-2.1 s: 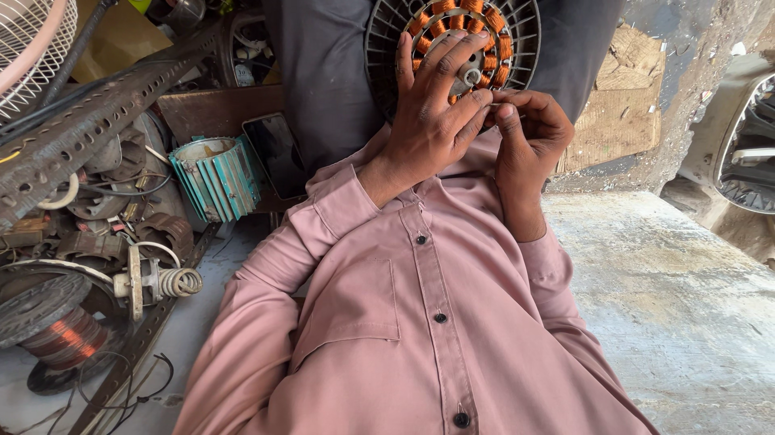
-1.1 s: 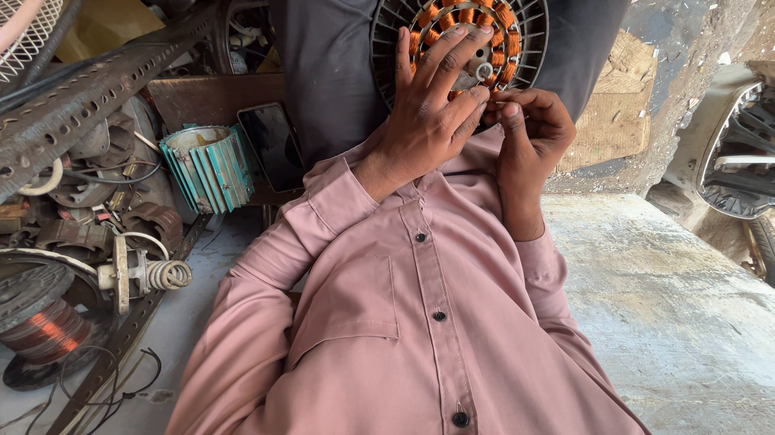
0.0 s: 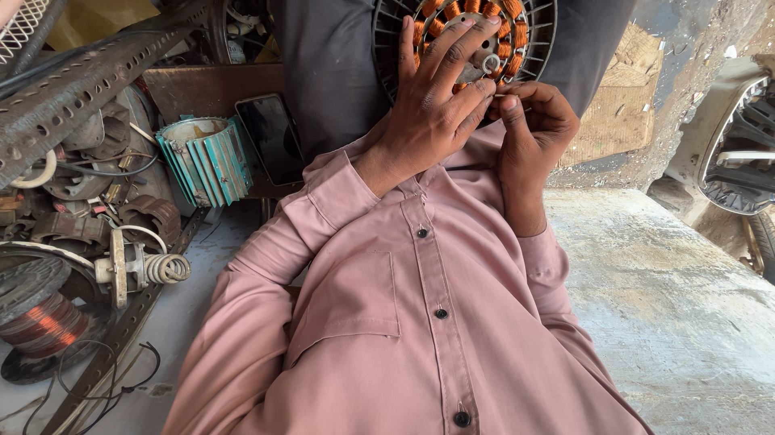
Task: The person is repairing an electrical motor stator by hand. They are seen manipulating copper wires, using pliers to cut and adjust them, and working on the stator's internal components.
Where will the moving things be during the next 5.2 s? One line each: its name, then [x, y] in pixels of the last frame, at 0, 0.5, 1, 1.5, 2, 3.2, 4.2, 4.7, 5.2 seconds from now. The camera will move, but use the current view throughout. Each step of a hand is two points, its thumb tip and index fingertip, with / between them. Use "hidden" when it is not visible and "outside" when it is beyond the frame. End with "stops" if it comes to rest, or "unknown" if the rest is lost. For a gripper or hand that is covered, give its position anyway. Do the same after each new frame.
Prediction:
copper-wound motor stator with shaft: [471, 36] [470, 42] [469, 42] [473, 38] [474, 39] [488, 36] [478, 24] [475, 26] [467, 32]
left hand: [494, 93]/[488, 89] [480, 104]/[478, 94] [481, 101]/[480, 91] [482, 99]/[479, 95] [484, 100]/[481, 91] [510, 142]/[508, 136] [502, 72]/[500, 69] [492, 74]/[500, 73] [478, 84]/[471, 85]
right hand: [509, 95]/[511, 92] [503, 94]/[506, 95] [494, 98]/[501, 97] [510, 88]/[508, 95] [495, 94]/[503, 96] [503, 150]/[509, 131] [530, 74]/[527, 68] [522, 76]/[519, 73] [498, 81]/[505, 75]

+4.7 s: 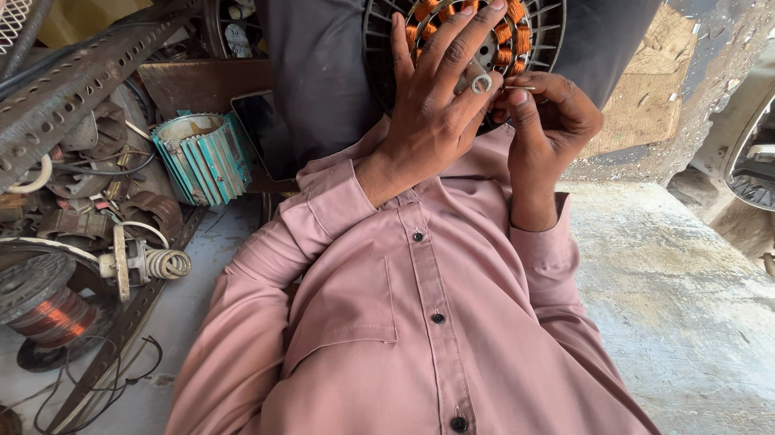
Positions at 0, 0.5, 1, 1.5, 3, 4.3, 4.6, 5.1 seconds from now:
copper-wound motor stator with shaft: [469, 36] [461, 41] [462, 41] [471, 50] [483, 48] [484, 60] [490, 56] [478, 57]
left hand: [488, 84]/[497, 82] [474, 93]/[467, 94] [481, 98]/[478, 93] [487, 96]/[477, 97] [486, 98]/[490, 81] [506, 90]/[497, 85] [499, 110]/[492, 92] [507, 118]/[492, 102]
right hand: [520, 87]/[517, 83] [495, 90]/[502, 84] [490, 90]/[502, 81] [543, 91]/[544, 96] [496, 103]/[520, 80] [500, 125]/[507, 121] [519, 108]/[524, 100] [501, 97]/[509, 92]

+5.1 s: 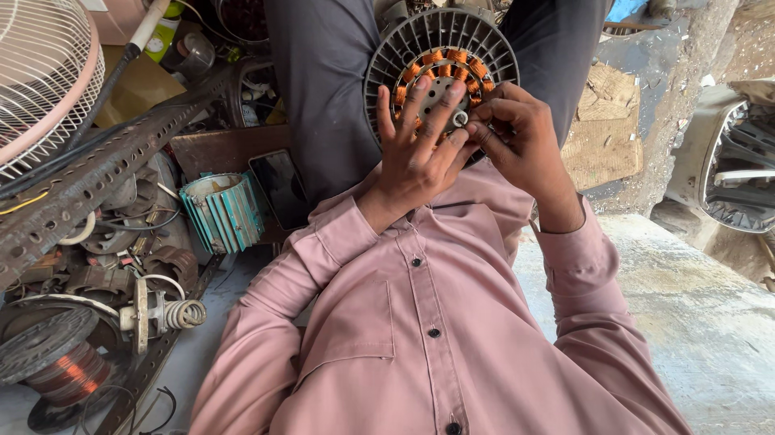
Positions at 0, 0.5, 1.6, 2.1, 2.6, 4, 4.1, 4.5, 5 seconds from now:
copper-wound motor stator with shaft: [444, 97] [445, 100] [449, 108] [447, 107] [445, 112] [448, 107] [446, 107] [447, 115] [451, 122]
left hand: [476, 143]/[462, 131] [466, 141]/[460, 136] [442, 146]/[448, 134] [452, 149]/[455, 137] [465, 151]/[453, 155] [465, 151]/[466, 147] [465, 151]/[465, 148] [468, 157]/[470, 152] [470, 164]/[466, 159]
right hand: [468, 126]/[474, 121] [471, 124]/[478, 119] [486, 149]/[486, 145] [480, 159]/[486, 150] [482, 160]/[488, 153] [477, 162]/[475, 162] [475, 152]/[470, 162] [479, 160]/[476, 152] [485, 177]/[483, 161]

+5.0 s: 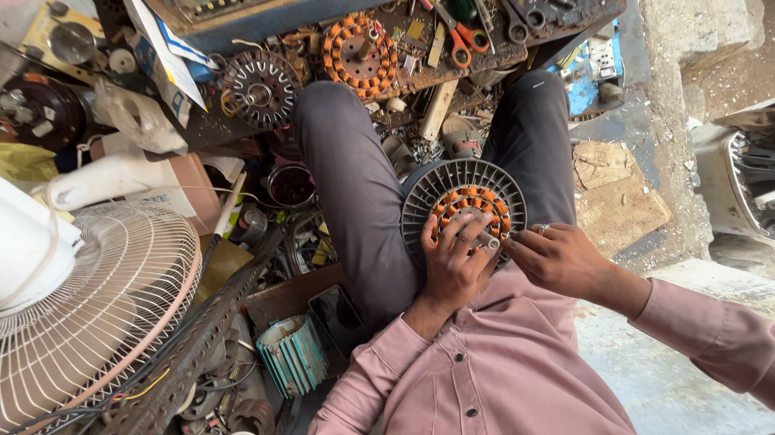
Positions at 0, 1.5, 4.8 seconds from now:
copper-wound motor stator with shaft: [470, 221] [470, 238] [471, 200]
left hand: [497, 250]/[493, 247] [498, 267]/[495, 262] outside

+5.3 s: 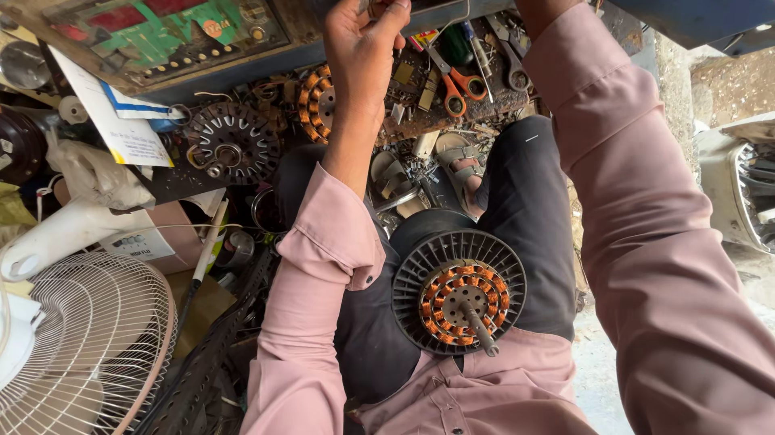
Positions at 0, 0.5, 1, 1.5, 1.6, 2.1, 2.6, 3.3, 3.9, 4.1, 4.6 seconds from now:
orange-handled scissors: [453, 76] [453, 76] [453, 76] [469, 90] [467, 102] [481, 90] [468, 122] [455, 120] [451, 119] [452, 118] [501, 88]
thin white insulation sleeve: hidden hidden outside [494, 43] [481, 17] [474, 35] [461, 39] [487, 74] [480, 79] [462, 74] [453, 85]
left hand: outside/[407, 2] outside/[439, 17] outside/[455, 23] [488, 35]/[482, 36] [467, 22]/[464, 26] [460, 31]/[455, 38] [443, 34]/[436, 44] [477, 70]/[482, 78] [471, 76]/[466, 89] [461, 71]/[451, 85] [444, 74]/[444, 71]

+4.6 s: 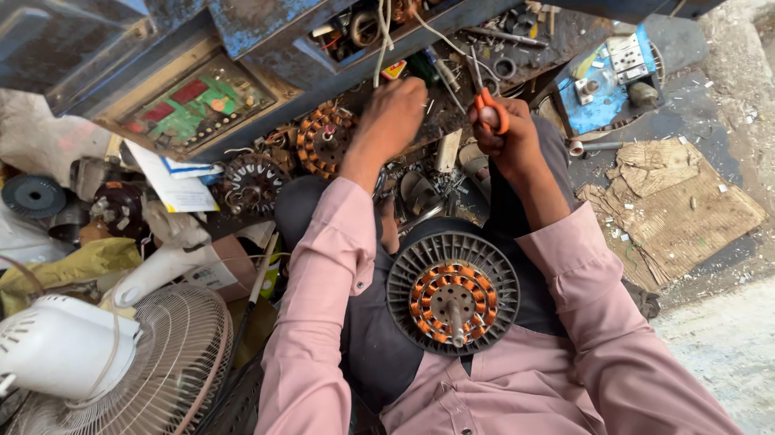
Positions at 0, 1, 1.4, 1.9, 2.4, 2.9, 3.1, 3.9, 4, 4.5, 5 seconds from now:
copper-wound motor stator with shaft: [453, 303] [453, 303] [453, 303] [453, 303] [453, 303] [453, 303] [453, 303] [434, 293] [436, 288] stops
orange-handled scissors: [484, 99] [441, 131] [441, 138] [446, 135] [462, 120] hidden hidden hidden hidden hidden hidden
thin white insulation sleeve: [429, 106] [430, 90] [429, 92] [419, 95] [386, 180] [345, 284] [404, 343] hidden hidden hidden hidden
left hand: [418, 100]/[418, 97] [419, 89]/[416, 93] [424, 94]/[418, 100] [418, 96]/[417, 108] [416, 105]/[417, 108] [353, 295]/[340, 287] [415, 344]/[396, 328] [455, 330]/[449, 320] [457, 321]/[451, 317] [457, 322]/[453, 314] [452, 316]/[448, 310]
right hand: [481, 117]/[473, 123] [434, 155]/[434, 135] [437, 160]/[439, 154] [451, 152]/[452, 159] [458, 131]/[464, 117] [475, 172]/[479, 166] [479, 198]/[479, 189] [528, 310]/[528, 310] [541, 290]/[547, 292] [546, 280]/[555, 282] [522, 271]/[530, 272]

